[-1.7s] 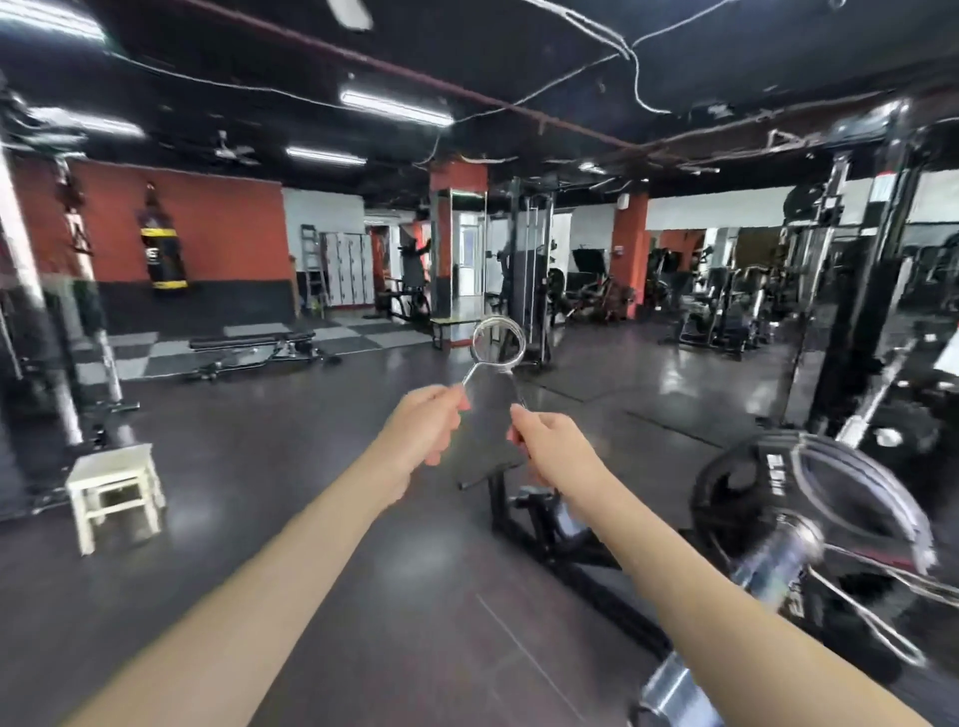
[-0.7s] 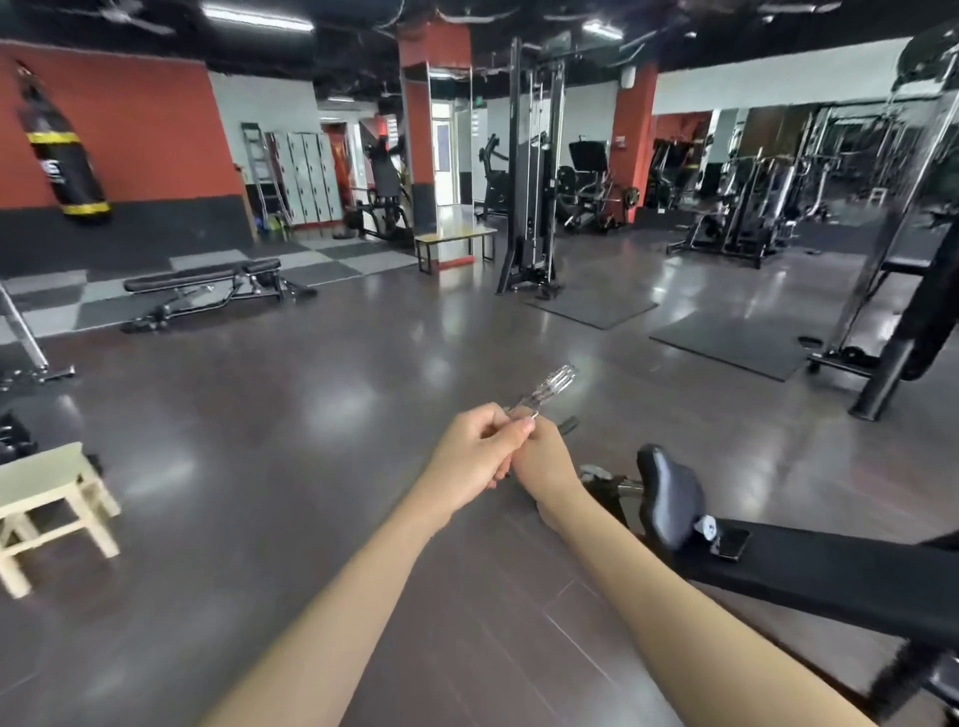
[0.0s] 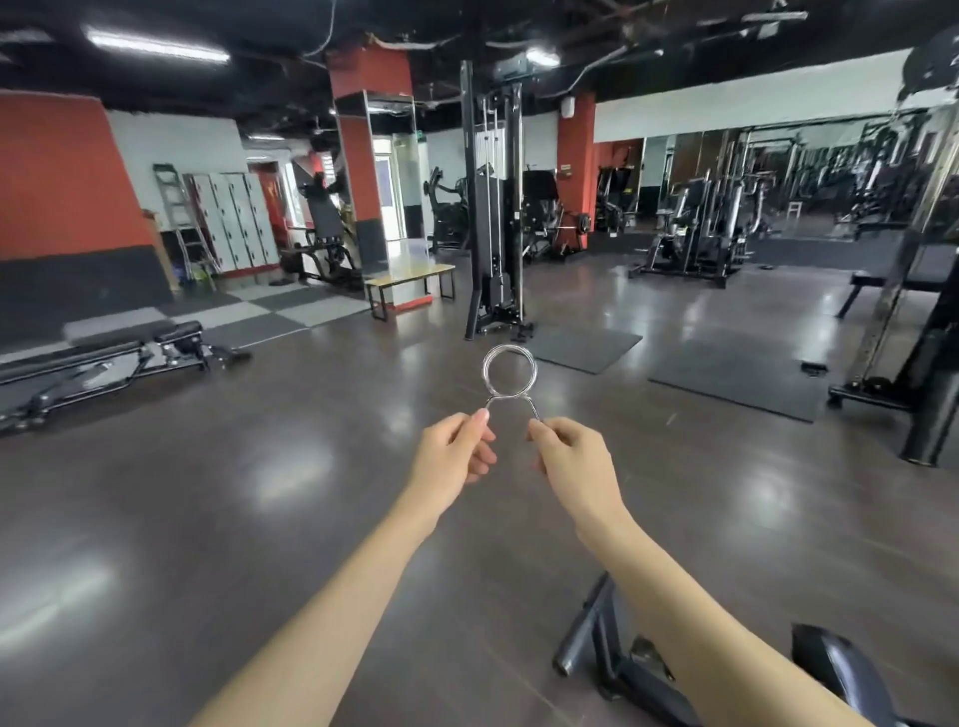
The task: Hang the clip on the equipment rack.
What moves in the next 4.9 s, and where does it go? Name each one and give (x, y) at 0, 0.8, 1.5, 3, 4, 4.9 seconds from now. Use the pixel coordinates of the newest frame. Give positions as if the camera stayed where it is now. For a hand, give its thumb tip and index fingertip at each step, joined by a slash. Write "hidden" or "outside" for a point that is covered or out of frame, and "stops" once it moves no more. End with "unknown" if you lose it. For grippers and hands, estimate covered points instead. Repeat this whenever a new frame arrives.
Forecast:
metal spring collar clip: (509, 390) (522, 267) (701, 244) outside outside outside
left hand: (484, 412)/(493, 443) (513, 268)/(527, 267) (696, 237)/(703, 233) outside outside outside
right hand: (535, 423)/(524, 447) (525, 287)/(525, 289) (707, 260)/(697, 264) outside outside outside

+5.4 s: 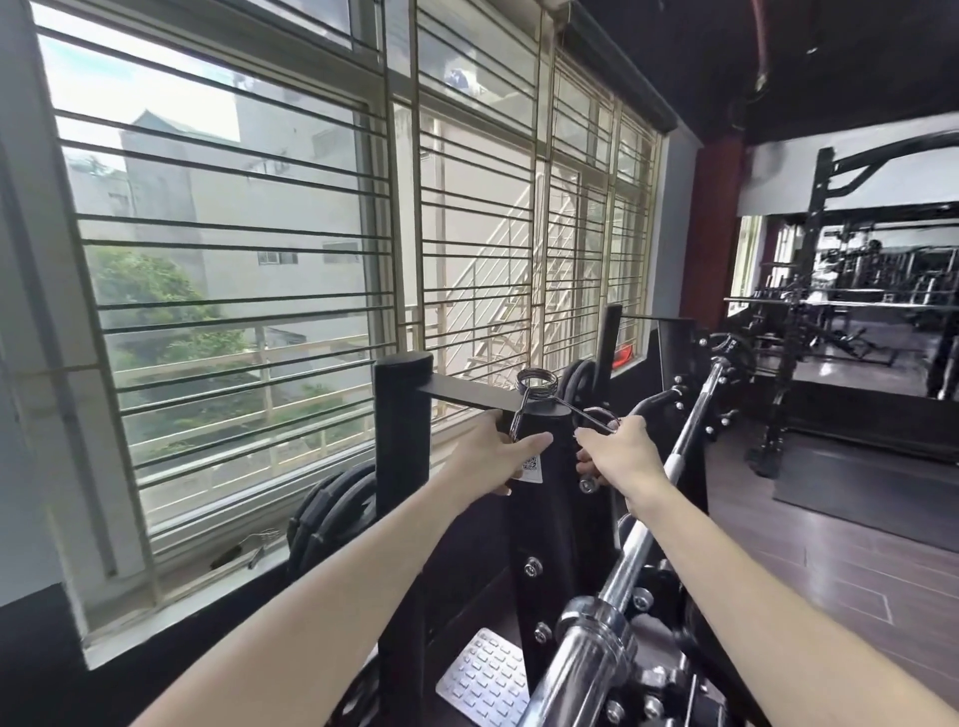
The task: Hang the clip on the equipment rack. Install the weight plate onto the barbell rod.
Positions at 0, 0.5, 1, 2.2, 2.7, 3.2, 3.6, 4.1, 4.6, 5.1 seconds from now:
black 2.5 kg weight plate: (307, 528) (307, 528) (307, 528) (307, 528) (309, 513) (313, 504) (299, 443) (297, 458) outside hidden
left hand: (550, 431)/(515, 419) (548, 434)/(497, 415) (451, 474)/(456, 509) (241, 508)/(258, 528) (306, 498)/(303, 522) (315, 494)/(306, 525) (290, 425)/(296, 444) (317, 409)/(315, 431) (231, 577)/(240, 609) unknown
right hand: (578, 431)/(598, 434) (587, 447)/(620, 433) (565, 478)/(568, 498) (307, 467)/(297, 473) (332, 458)/(353, 474) (327, 484)/(353, 480) (317, 423)/(341, 439) (342, 454)/(355, 481) outside unknown

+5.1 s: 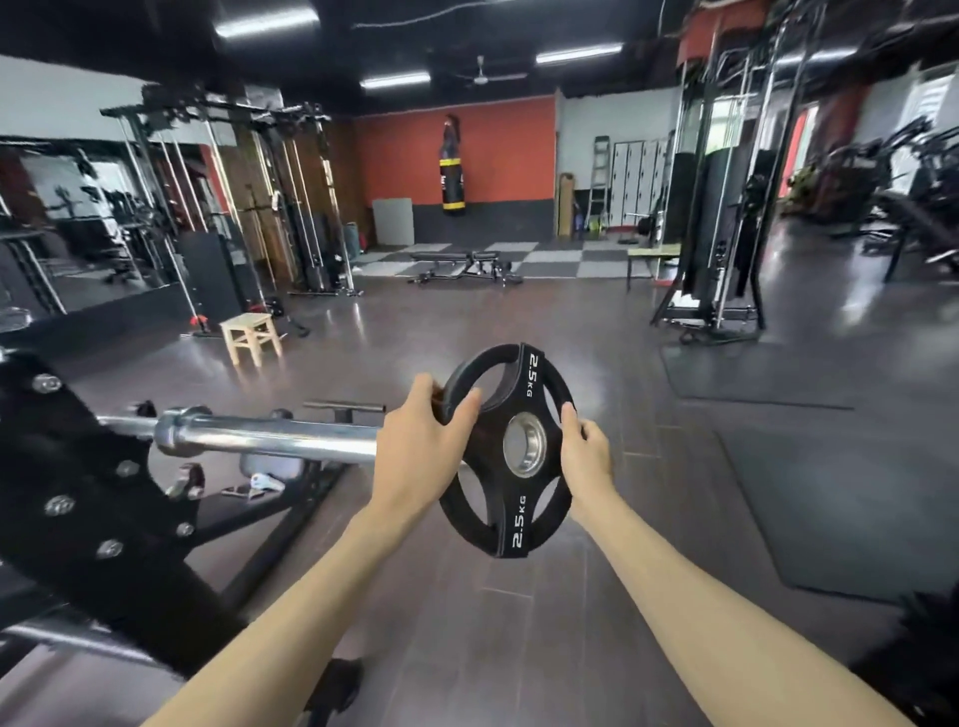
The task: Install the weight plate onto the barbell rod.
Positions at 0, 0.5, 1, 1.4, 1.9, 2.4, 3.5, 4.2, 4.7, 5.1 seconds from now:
black 2.5 kg weight plate: (517, 447) (488, 458) (475, 459) (399, 455) (264, 441) (207, 439) (196, 443) stops
left hand: (475, 386)/(443, 415) (485, 409)/(445, 421) (486, 405)/(452, 410) (391, 395)/(357, 402) (247, 421)/(204, 411) (172, 413)/(135, 407) outside outside unknown
right hand: (571, 404)/(557, 433) (512, 423)/(498, 437) (485, 348)/(446, 428) (383, 344)/(403, 400) (223, 354)/(243, 395) (157, 347)/(201, 385) outside outside unknown

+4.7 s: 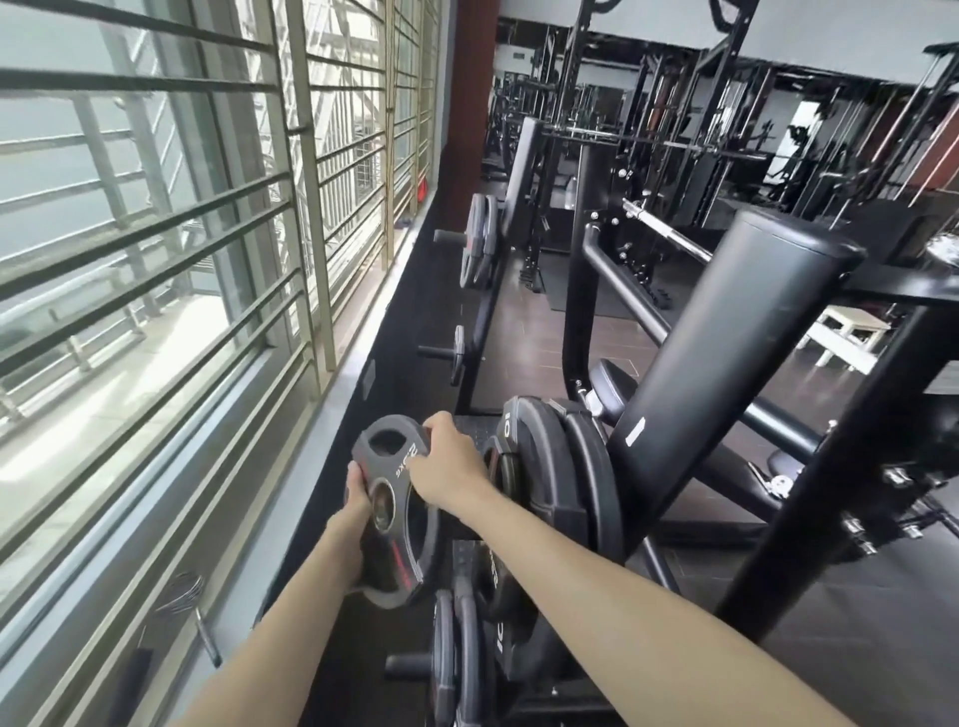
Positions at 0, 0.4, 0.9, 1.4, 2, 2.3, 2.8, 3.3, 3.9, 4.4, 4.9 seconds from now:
black 2.5 kg weight plate: (393, 510) (503, 386) outside hidden hidden hidden hidden outside outside outside outside
left hand: (357, 456)/(382, 501) (447, 282)/(424, 341) outside unknown
right hand: (419, 460)/(425, 432) (597, 316)/(598, 327) outside unknown

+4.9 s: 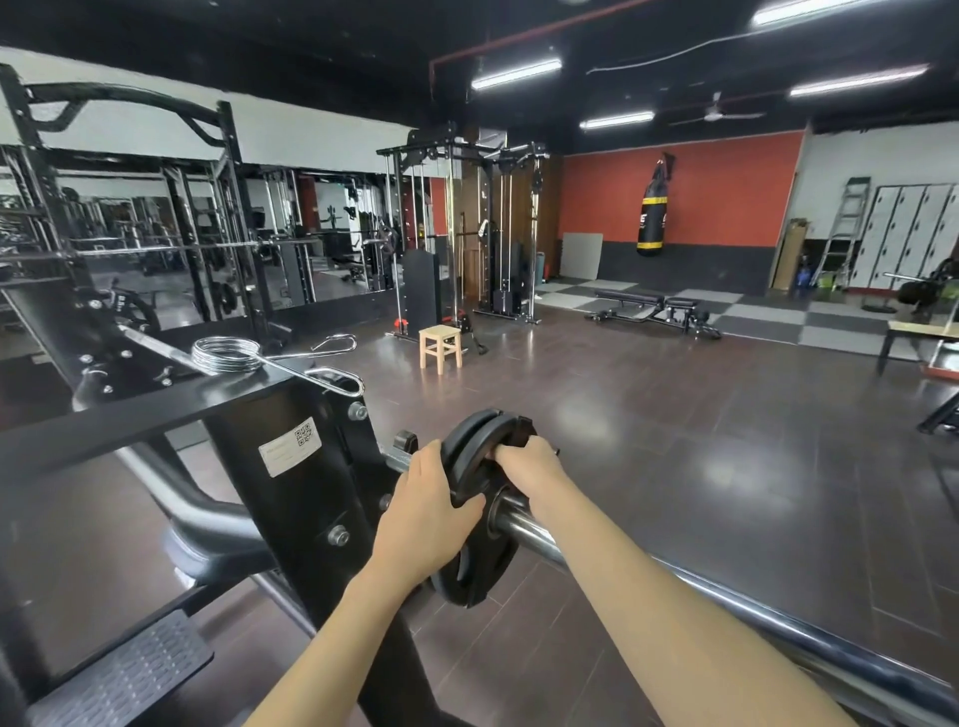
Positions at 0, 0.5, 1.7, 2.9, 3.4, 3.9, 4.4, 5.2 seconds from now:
left hand: (485, 495)/(458, 454) (443, 473)/(402, 426) outside unknown
right hand: (484, 451)/(491, 450) (510, 450)/(535, 439) outside outside (244, 597)/(233, 603) outside outside outside/(905, 637)

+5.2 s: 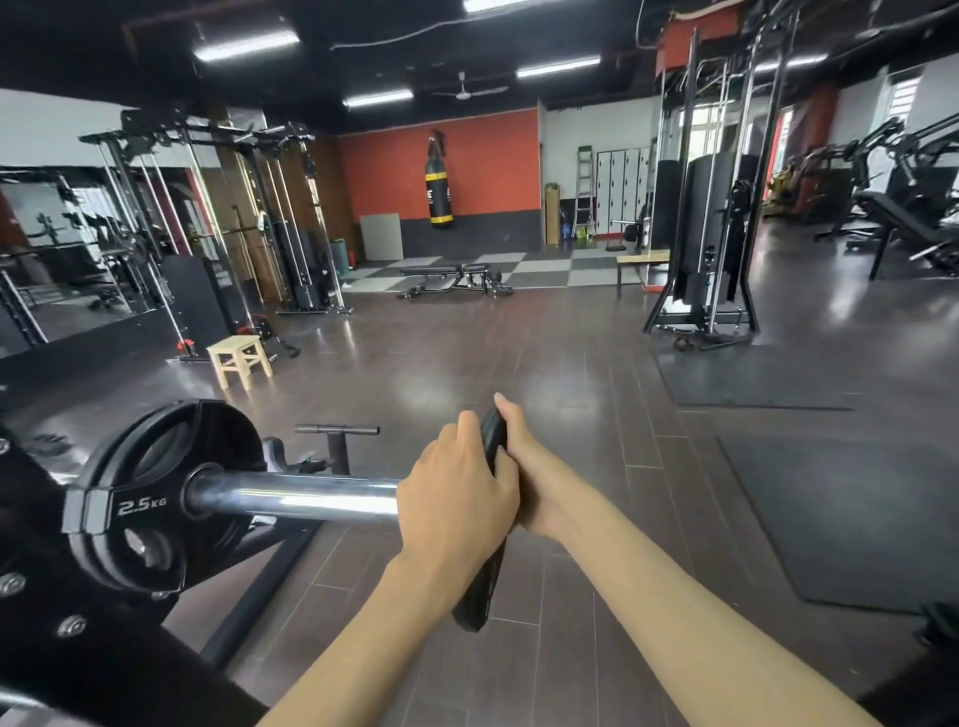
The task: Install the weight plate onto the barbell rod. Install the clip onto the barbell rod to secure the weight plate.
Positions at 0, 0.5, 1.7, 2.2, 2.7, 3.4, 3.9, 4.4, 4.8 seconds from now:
metal spring collar clip: outside outside outside outside outside outside outside (269, 397) (423, 425)
black 2.5 kg weight plate: (489, 517) (436, 513) (214, 497) stops
left hand: (499, 443)/(480, 456) (419, 442)/(404, 450) (169, 443)/(101, 447) (168, 451)/(99, 445) (167, 454)/(99, 446) outside outside (211, 376)/(217, 383) (403, 404)/(398, 410)
right hand: (491, 403)/(465, 462) (421, 402)/(421, 447) (188, 421)/(226, 448) (198, 444)/(216, 445) (200, 443)/(204, 445) outside outside (344, 455)/(339, 321) (496, 462)/(462, 375)

